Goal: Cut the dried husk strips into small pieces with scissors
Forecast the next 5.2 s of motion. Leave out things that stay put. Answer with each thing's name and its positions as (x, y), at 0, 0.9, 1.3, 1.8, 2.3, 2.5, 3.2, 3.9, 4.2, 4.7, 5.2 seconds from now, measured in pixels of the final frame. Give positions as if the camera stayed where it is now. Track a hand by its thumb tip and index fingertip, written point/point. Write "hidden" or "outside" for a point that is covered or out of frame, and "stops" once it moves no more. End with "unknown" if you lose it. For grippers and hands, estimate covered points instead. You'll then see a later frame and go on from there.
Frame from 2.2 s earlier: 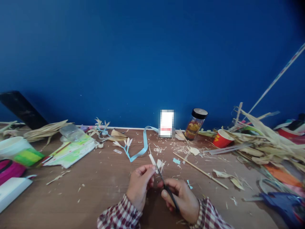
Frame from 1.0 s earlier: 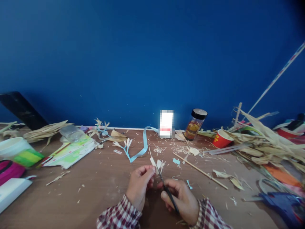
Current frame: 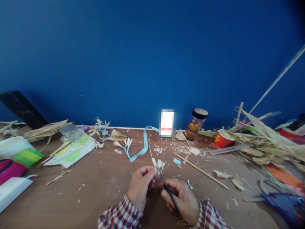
black-handled scissors: (164, 184) (164, 184) (173, 170) (169, 168) (171, 172) stops
thin wooden stick: (201, 170) (201, 170) (201, 170) (201, 170) (201, 170) (201, 170) (198, 168) (199, 169) (187, 175) (181, 180) (183, 179)
small pale husk strip: (155, 163) (154, 163) (148, 161) (144, 160) (133, 161) (138, 163) (142, 165) (143, 167) (156, 171) (165, 181) (163, 175)
left hand: (157, 167)/(157, 173) (157, 168)/(156, 174) (151, 163)/(149, 166) (147, 160)/(145, 159) (135, 163)/(133, 161) (140, 167)/(138, 164) (143, 171)/(143, 168) (146, 173)/(144, 169) (156, 177)/(157, 173) (165, 184)/(166, 175) (162, 178)/(162, 179)
right hand: (161, 190)/(158, 187) (161, 190)/(158, 188) (171, 179)/(174, 172) (177, 178)/(175, 160) (180, 169)/(177, 160) (180, 169)/(176, 165) (195, 164)/(191, 156) (195, 165)/(189, 161) (176, 168)/(175, 166) (174, 179)/(169, 178) (178, 172)/(169, 172)

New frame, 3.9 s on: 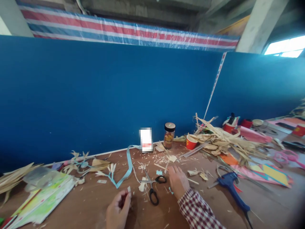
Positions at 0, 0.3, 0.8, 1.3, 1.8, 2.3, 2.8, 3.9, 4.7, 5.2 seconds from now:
thin wooden stick: (176, 174) (165, 184) (162, 191) (162, 190) (161, 193) (162, 194) (163, 194) (163, 188) (170, 180) (163, 195)
small pale husk strip: (129, 191) (141, 190) (148, 197) (146, 192) (144, 189) (146, 188) (147, 193) (148, 192) (149, 195) (147, 195)
left hand: (132, 195)/(130, 192) (140, 197)/(141, 192) (148, 200)/(149, 191) (145, 196)/(146, 196) (146, 191)/(146, 193) (148, 192)/(149, 195) (149, 193)/(150, 201) (149, 198)/(149, 210) (148, 202)/(148, 213) (147, 197)/(148, 208)
right hand: (172, 172)/(167, 170) (155, 183)/(154, 181) (155, 193)/(150, 193) (155, 187)/(149, 189) (154, 190)/(154, 199) (153, 194)/(145, 186) (151, 190)/(146, 197) (153, 180)/(150, 186) (156, 172)/(153, 177) (146, 191)/(146, 197)

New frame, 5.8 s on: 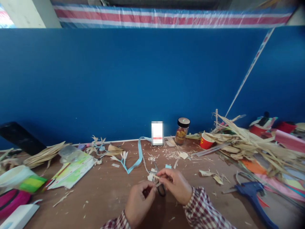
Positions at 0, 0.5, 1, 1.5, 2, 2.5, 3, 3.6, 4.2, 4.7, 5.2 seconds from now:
thin wooden stick: (173, 184) (170, 180) (170, 185) (171, 185) (174, 180) (185, 176) (191, 182) (191, 182) (191, 182) (184, 176) (172, 180)
small pale husk strip: (158, 184) (153, 178) (156, 178) (157, 180) (154, 174) (144, 182) (124, 178) stops
small pale husk strip: hidden hidden hidden hidden hidden hidden hidden hidden hidden (151, 170) (155, 175)
left hand: (156, 187)/(158, 191) (152, 176)/(151, 179) (157, 181)/(156, 182) (158, 182)/(158, 187) (154, 180)/(154, 187) (143, 185)/(144, 187) (122, 180)/(123, 176) (151, 177)/(149, 179) (146, 173)/(148, 176) (152, 172)/(150, 173) (158, 176)/(157, 179)
right hand: (160, 179)/(157, 177) (160, 174)/(159, 175) (158, 179)/(156, 180) (158, 179)/(157, 183) (164, 172)/(161, 166) (173, 165)/(171, 167) (173, 167)/(171, 167) (173, 167)/(171, 168) (173, 167)/(171, 168) (169, 169)/(166, 167) (159, 174)/(158, 179)

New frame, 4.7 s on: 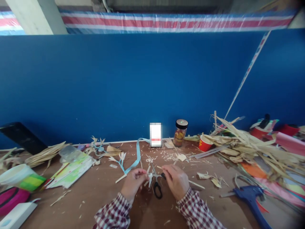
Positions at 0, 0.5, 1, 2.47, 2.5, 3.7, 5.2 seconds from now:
thin wooden stick: (181, 177) (168, 182) (176, 185) (187, 181) (187, 180) (180, 179) (165, 187)
small pale husk strip: (148, 171) (152, 176) (153, 177) (156, 181) (155, 181) (155, 178) (150, 178)
left hand: (148, 173)/(146, 174) (154, 177)/(154, 180) (155, 179)/(155, 184) (154, 184)/(155, 189) (154, 184)/(155, 188) (154, 183)/(156, 183) (150, 180)/(149, 176)
right hand: (166, 170)/(163, 168) (156, 175)/(154, 180) (159, 173)/(155, 176) (167, 168)/(163, 168) (169, 166)/(165, 165) (168, 167)/(164, 166) (155, 182)/(155, 172)

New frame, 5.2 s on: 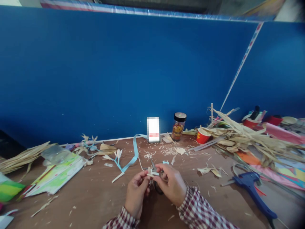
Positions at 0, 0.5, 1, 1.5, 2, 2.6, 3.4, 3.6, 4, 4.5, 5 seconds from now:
thin wooden stick: (168, 181) (170, 182) (187, 176) (170, 182) (170, 182) (189, 175) (189, 176) (189, 176) (188, 174) (190, 174) (179, 175)
small pale husk strip: (150, 174) (155, 175) (158, 178) (154, 177) (155, 179) (130, 169) (119, 179) stops
left hand: (150, 175)/(149, 172) (157, 180)/(157, 182) (157, 181)/(158, 186) (155, 180)/(156, 182) (156, 182)/(156, 189) (130, 174)/(131, 171) (111, 182)/(112, 183) (112, 179)/(113, 179) (151, 174)/(151, 176) (152, 171)/(154, 171) (155, 173)/(155, 174)
right hand: (156, 177)/(156, 167) (157, 175)/(156, 177) (167, 163)/(165, 167) (156, 176)/(153, 180) (156, 177)/(153, 183) (170, 161)/(167, 160) (170, 162)/(167, 161) (171, 162)/(167, 159) (170, 162)/(165, 158) (170, 162)/(165, 158) (164, 171)/(160, 164)

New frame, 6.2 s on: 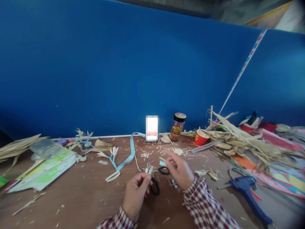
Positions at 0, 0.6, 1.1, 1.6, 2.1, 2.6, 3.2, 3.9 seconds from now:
thin wooden stick: (180, 172) (184, 175) (174, 178) (170, 181) (171, 179) (170, 177) (170, 181) (173, 180)
small pale husk strip: (151, 170) (156, 179) (152, 178) (148, 177) (146, 173) (142, 167) (149, 174) (153, 176)
left hand: (150, 176)/(152, 179) (155, 181)/(157, 188) (154, 181)/(157, 184) (151, 177)/(151, 175) (147, 174)/(146, 174) (144, 172)/(143, 168) (152, 177)/(152, 178) (153, 178)/(153, 183)
right hand: (167, 161)/(164, 152) (165, 163)/(161, 164) (156, 175)/(151, 172) (155, 178)/(150, 169) (158, 177)/(151, 166) (158, 171)/(152, 165) (155, 174)/(150, 174) (157, 171)/(152, 171)

